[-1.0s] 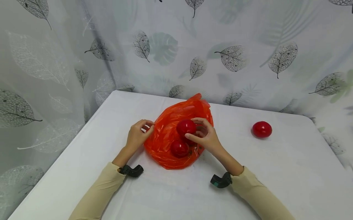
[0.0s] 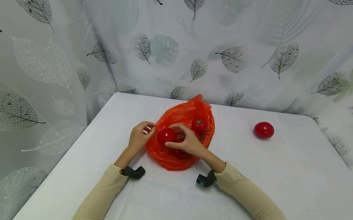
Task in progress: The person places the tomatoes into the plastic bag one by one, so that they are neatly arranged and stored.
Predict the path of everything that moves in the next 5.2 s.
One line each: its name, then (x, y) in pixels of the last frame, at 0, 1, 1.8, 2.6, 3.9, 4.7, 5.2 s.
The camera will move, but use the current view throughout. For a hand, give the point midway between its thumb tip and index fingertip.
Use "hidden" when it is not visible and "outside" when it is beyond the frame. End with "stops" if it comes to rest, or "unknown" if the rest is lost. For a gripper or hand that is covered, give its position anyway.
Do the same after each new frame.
red tomato: (167, 137) (164, 144) stops
right hand: (170, 136) (166, 142) (169, 139) (198, 127) (243, 119) (263, 119) (271, 121)

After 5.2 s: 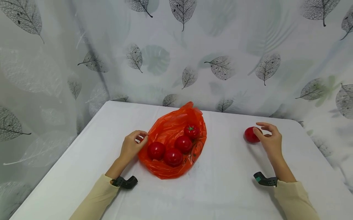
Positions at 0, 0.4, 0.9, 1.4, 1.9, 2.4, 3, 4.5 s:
red tomato: (253, 134) (254, 135) (253, 134) (252, 133) (249, 132) (240, 128) (224, 123) (183, 124)
right hand: (258, 125) (257, 128) (255, 131) (255, 130) (252, 127) (243, 124) (228, 120) (186, 121)

